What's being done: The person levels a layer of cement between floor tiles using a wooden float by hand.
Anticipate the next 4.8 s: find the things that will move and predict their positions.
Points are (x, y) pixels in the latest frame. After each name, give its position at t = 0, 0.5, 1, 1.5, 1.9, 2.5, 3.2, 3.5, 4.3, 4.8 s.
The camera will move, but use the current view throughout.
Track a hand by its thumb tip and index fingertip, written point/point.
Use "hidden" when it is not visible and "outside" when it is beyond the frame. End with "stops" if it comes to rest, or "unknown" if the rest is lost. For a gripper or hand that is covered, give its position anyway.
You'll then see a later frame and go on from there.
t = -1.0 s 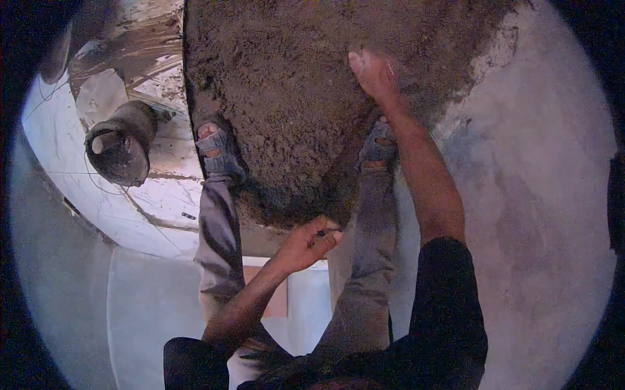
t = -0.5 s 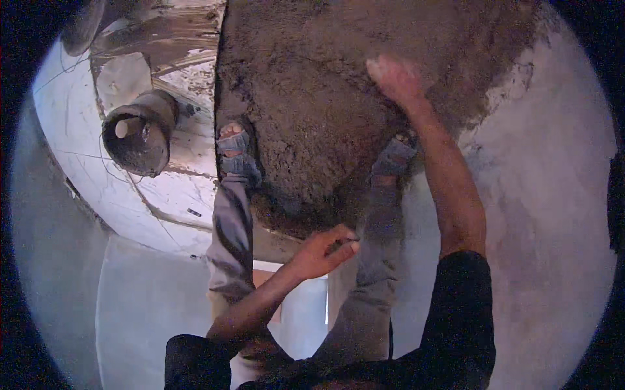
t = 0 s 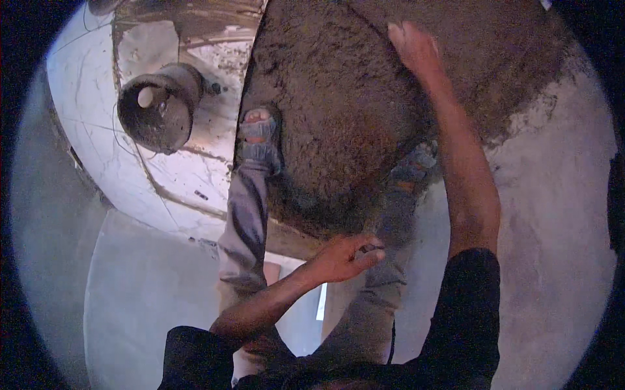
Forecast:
cement-covered wooden float: (393, 33) (358, 47) (345, 63) (365, 50) (394, 45) (390, 73) (363, 123) (325, 194) (342, 110) (316, 204)
right hand: (379, 40)/(390, 37) (355, 46)/(369, 42) (345, 56)/(357, 49) (360, 51)/(372, 45) (411, 49)/(409, 39) (386, 73)/(393, 72) (357, 130)/(361, 123) (320, 195)/(327, 187) (332, 103)/(341, 99) (318, 207)/(324, 200)

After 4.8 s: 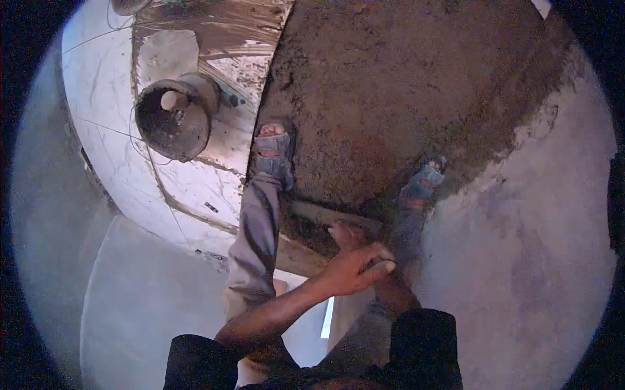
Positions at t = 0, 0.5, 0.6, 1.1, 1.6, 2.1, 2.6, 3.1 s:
cement-covered wooden float: (336, 218) (381, 18) (374, 45) outside (437, 85) (468, 134) (472, 104) (473, 103)
left hand: (391, 265)/(389, 258) (385, 262)/(385, 253) (384, 260)/(384, 250) (365, 245)/(371, 235) (368, 238)/(372, 232) (383, 243)/(382, 237) (388, 250)/(385, 245) (387, 250)/(385, 245)
right hand: (339, 221)/(345, 215) (377, 24)/(384, 21) (364, 53)/(370, 48) (405, 5)/(416, 8) (406, 90)/(405, 95) (459, 141)/(454, 144) (471, 105)/(475, 109) (469, 103)/(469, 104)

